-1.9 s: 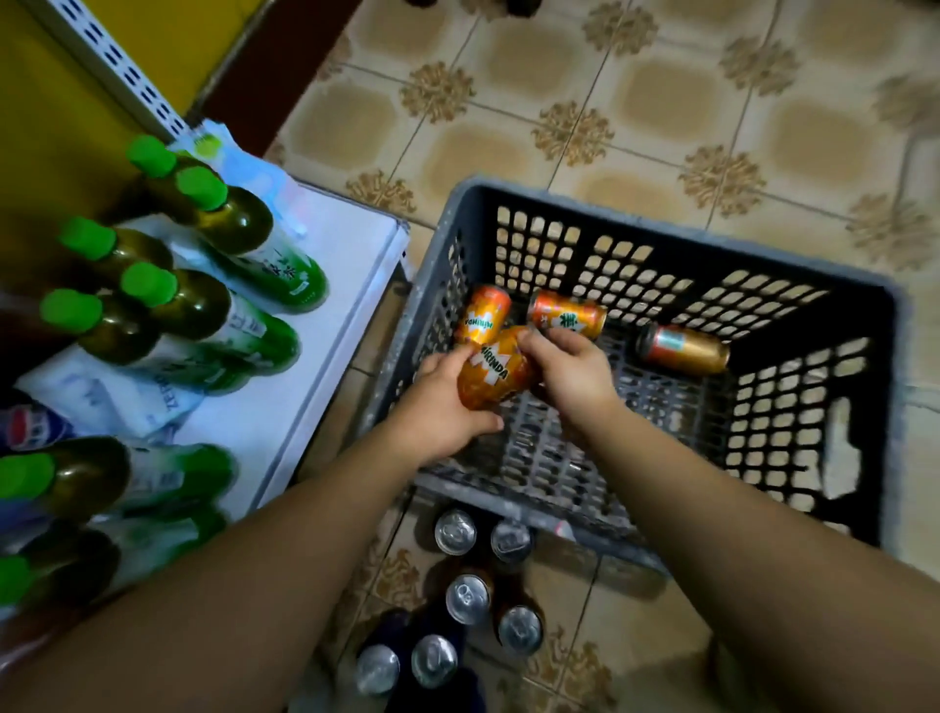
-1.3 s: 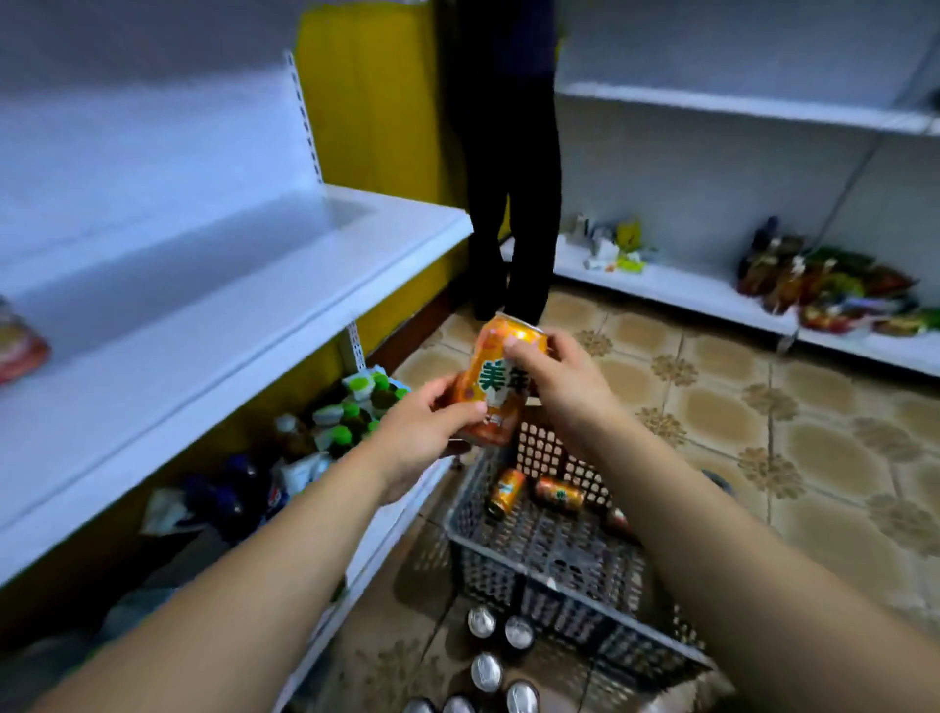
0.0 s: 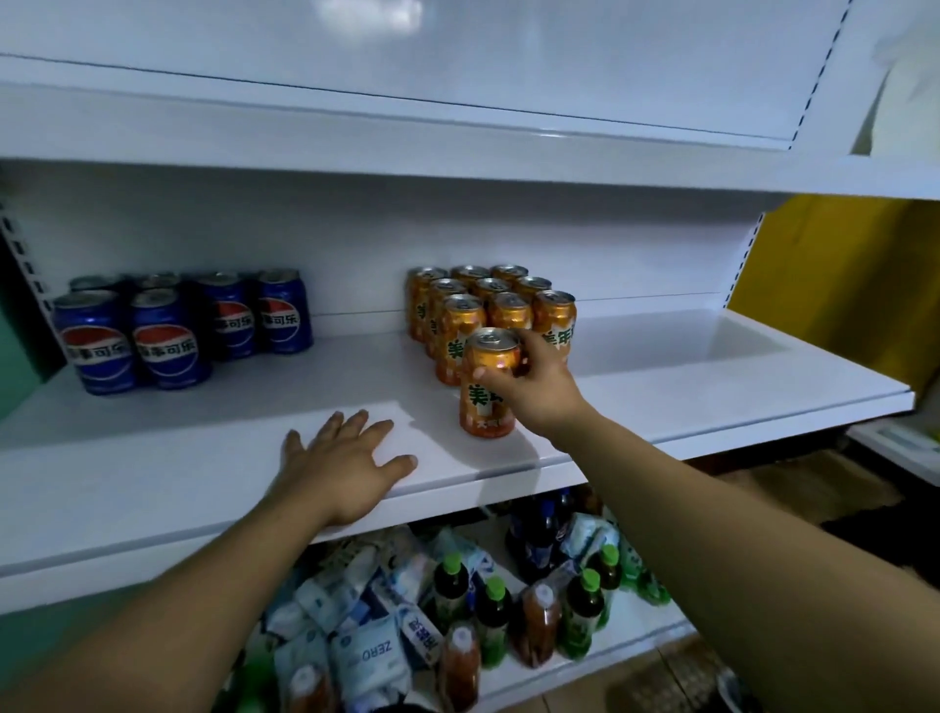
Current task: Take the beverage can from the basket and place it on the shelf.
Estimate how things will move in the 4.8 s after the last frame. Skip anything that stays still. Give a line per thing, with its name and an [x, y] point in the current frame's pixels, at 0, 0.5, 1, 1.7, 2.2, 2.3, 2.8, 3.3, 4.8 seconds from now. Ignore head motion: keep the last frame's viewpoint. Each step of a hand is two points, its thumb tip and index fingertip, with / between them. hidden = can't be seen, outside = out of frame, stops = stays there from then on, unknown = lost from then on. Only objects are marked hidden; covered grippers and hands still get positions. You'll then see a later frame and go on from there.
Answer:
orange Mirinda can: [489, 382] [475, 369] stops
left hand: [413, 452]/[388, 411] [413, 449]/[389, 410] [412, 450]/[389, 410] [700, 533]/[665, 454] outside outside outside outside outside
right hand: [475, 364]/[502, 323] [466, 357]/[490, 317] [472, 351]/[493, 314] [779, 442]/[819, 404] outside outside outside outside outside

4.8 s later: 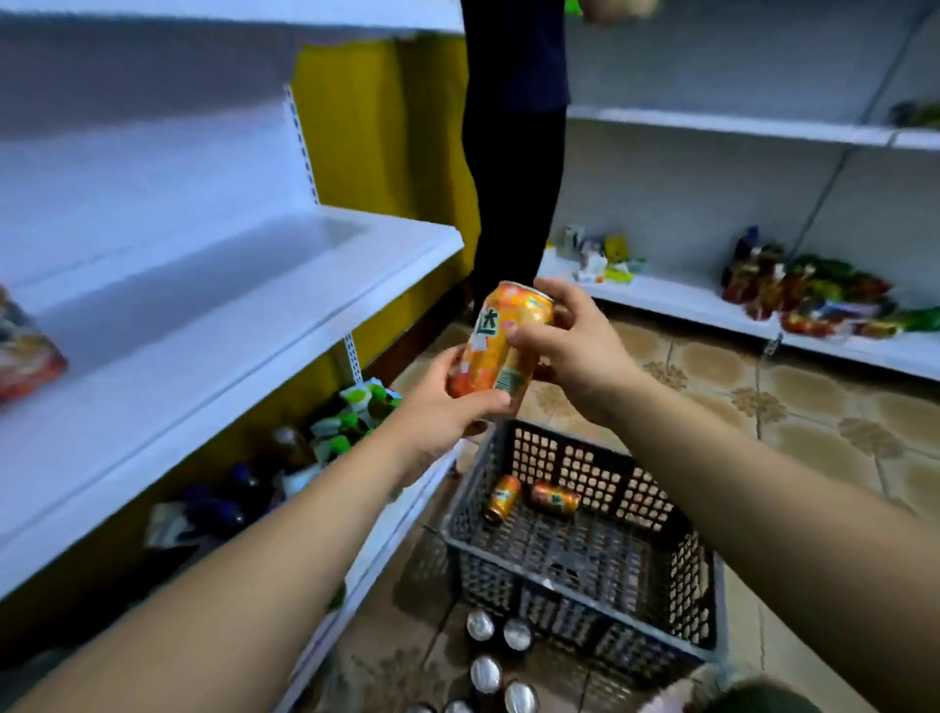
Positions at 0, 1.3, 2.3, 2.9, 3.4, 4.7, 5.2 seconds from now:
orange Mirinda can: [501, 348] outside outside outside stops
left hand: [515, 399]/[483, 352] outside outside outside outside [576, 530]/[549, 474] [545, 495]/[523, 469]
right hand: [499, 338]/[523, 286] outside outside outside outside [632, 435]/[662, 383] [592, 455]/[612, 440]

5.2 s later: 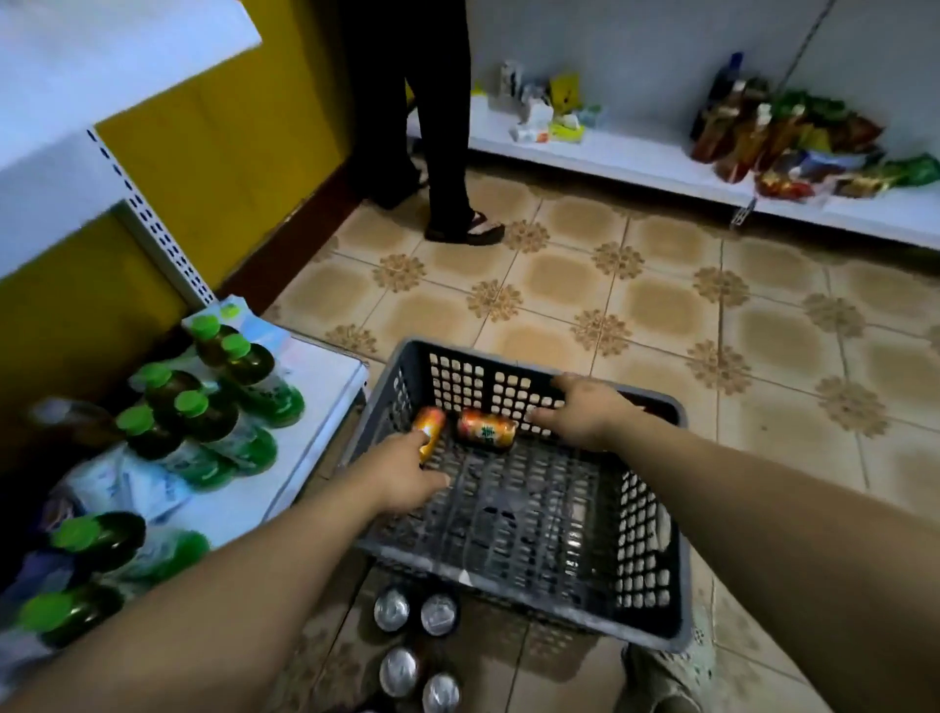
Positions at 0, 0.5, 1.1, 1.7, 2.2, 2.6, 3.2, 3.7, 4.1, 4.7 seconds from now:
orange Mirinda can: [486, 429] [485, 425] [477, 433] [119, 312] hidden hidden hidden hidden hidden hidden
left hand: [454, 475]/[426, 430] [468, 450]/[450, 420] [468, 468]/[451, 419] [183, 452]/[126, 320] unknown
right hand: [524, 407]/[554, 375] [498, 437]/[515, 421] [483, 418]/[493, 399] [27, 257]/[182, 193] unknown

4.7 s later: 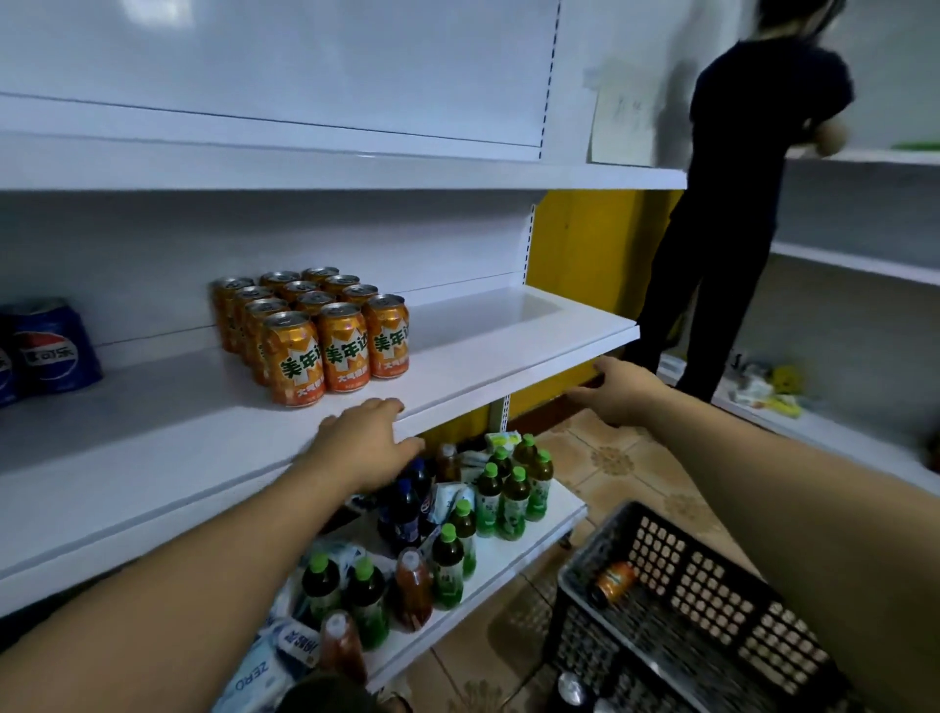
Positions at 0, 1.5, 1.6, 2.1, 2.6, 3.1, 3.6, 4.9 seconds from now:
orange Mirinda can: [613, 584] [613, 584] [613, 584] [610, 586] [629, 585] [665, 484] [520, 373] [222, 393]
left hand: [425, 435]/[401, 399] [629, 585]/[608, 569] [621, 587]/[602, 575] [610, 614]/[590, 596] [620, 581]/[609, 571] [653, 485]/[643, 450] [540, 368]/[515, 336] [252, 424]/[193, 348]
right hand: [563, 386]/[594, 359] [662, 576]/[680, 573] [649, 577]/[667, 576] [616, 579]/[637, 583] [645, 585]/[654, 593] [698, 493]/[667, 500] [539, 382]/[532, 386] [299, 435]/[323, 406]

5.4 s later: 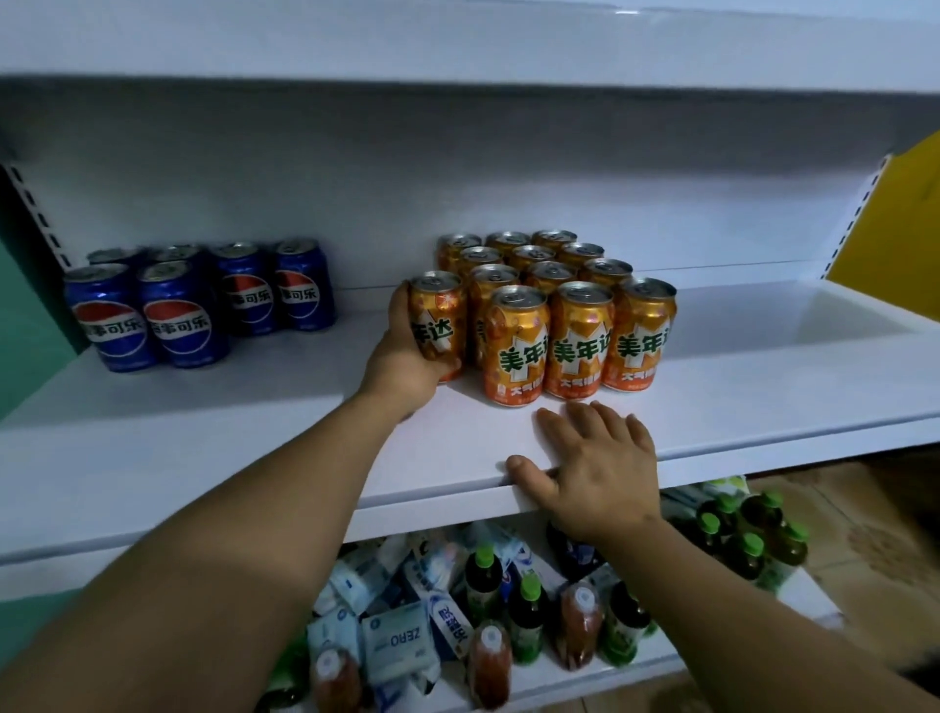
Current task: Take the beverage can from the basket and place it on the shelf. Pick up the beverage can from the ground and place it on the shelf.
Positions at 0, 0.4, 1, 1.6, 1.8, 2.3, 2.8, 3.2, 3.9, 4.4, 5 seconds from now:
orange Mirinda can: [436, 323] [430, 304] [426, 293] [416, 277] stops
left hand: [470, 357]/[419, 278] [465, 328]/[412, 265] [444, 323]/[405, 306] [435, 302]/[395, 298] [438, 302]/[395, 296] [456, 393]/[416, 350] [846, 684]/[785, 536] outside outside outside outside
right hand: [513, 453]/[537, 407] [514, 453]/[548, 438] [516, 453]/[547, 432] [516, 456]/[547, 428] [516, 456]/[547, 430] [530, 466]/[548, 420] outside outside outside outside outside

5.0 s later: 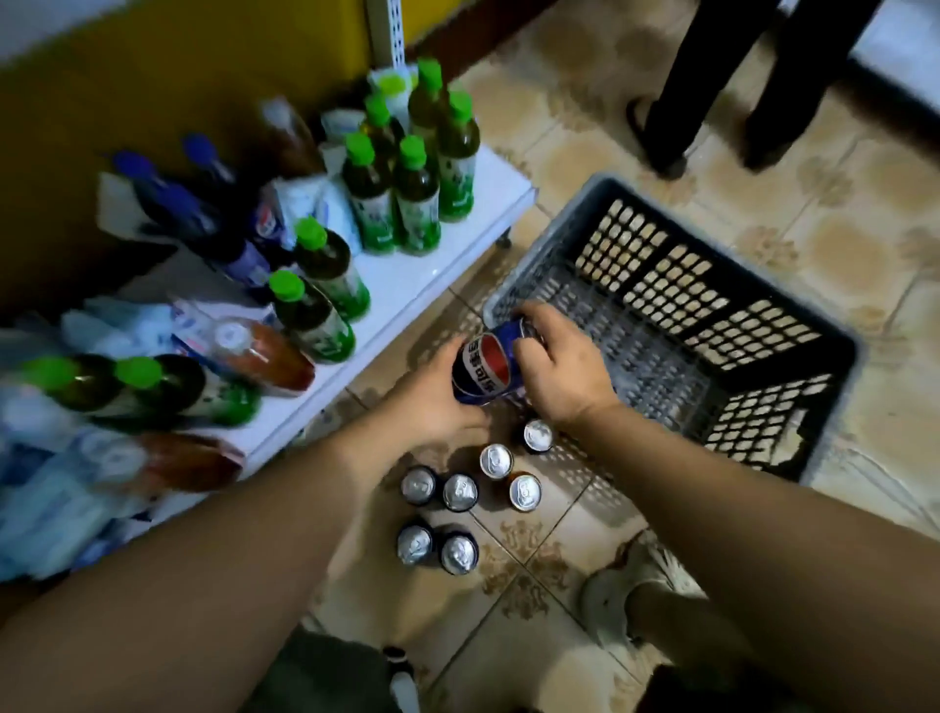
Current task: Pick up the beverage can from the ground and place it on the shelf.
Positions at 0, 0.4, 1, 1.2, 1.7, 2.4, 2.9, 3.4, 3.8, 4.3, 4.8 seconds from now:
left hand: [497, 426]/[472, 336] [358, 325]/outside unknown

